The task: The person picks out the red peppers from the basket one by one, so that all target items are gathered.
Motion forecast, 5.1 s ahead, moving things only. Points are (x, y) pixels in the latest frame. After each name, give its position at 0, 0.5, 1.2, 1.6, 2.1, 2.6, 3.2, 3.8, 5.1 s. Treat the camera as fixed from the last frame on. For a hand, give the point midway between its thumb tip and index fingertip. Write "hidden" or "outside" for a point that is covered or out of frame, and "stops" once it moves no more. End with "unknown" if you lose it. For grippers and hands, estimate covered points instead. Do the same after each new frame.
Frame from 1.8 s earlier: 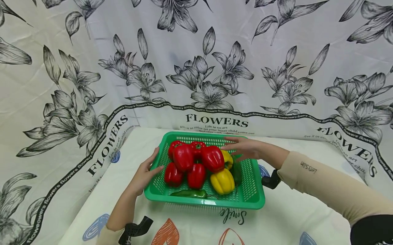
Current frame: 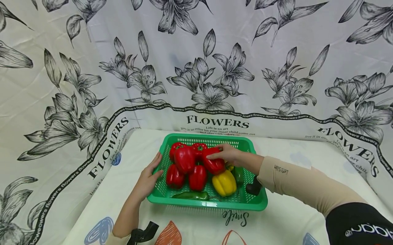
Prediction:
red bell pepper: (213, 160) (213, 159) (219, 154) (230, 151) (242, 152) (265, 152) (284, 150) (279, 150) (279, 157)
right hand: (206, 154) (206, 152) (214, 145) (225, 140) (240, 142) (265, 143) (287, 142) (284, 144) (288, 152)

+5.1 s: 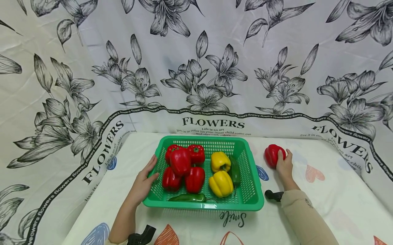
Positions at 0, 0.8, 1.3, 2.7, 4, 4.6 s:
right hand: (283, 151) (272, 133) (249, 131) (186, 155) (176, 159) (178, 157)

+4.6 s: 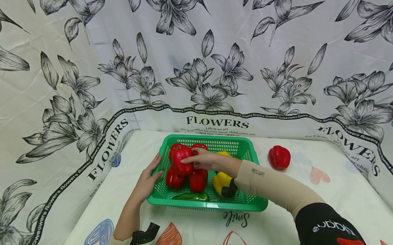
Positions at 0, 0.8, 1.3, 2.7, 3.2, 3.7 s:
red bell pepper: (183, 160) (194, 159) (214, 152) (274, 145) (291, 146) (301, 148)
right hand: (182, 156) (193, 153) (212, 146) (276, 139) (292, 137) (305, 139)

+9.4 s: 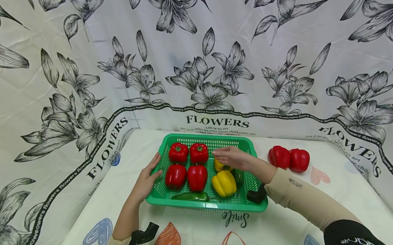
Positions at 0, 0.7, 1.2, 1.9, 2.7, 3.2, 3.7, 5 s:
red bell pepper: (197, 178) (197, 178) (197, 178) (196, 178) (195, 178) (195, 175) (197, 174) (216, 167)
right hand: (211, 153) (202, 164) (194, 170) (191, 172) (190, 173) (191, 168) (191, 168) (212, 158)

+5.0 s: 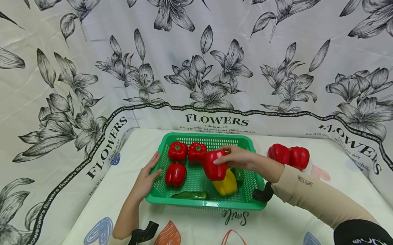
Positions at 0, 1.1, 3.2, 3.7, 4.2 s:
red bell pepper: (215, 165) (236, 163) hidden hidden (312, 155)
right hand: (211, 157) (231, 155) unknown

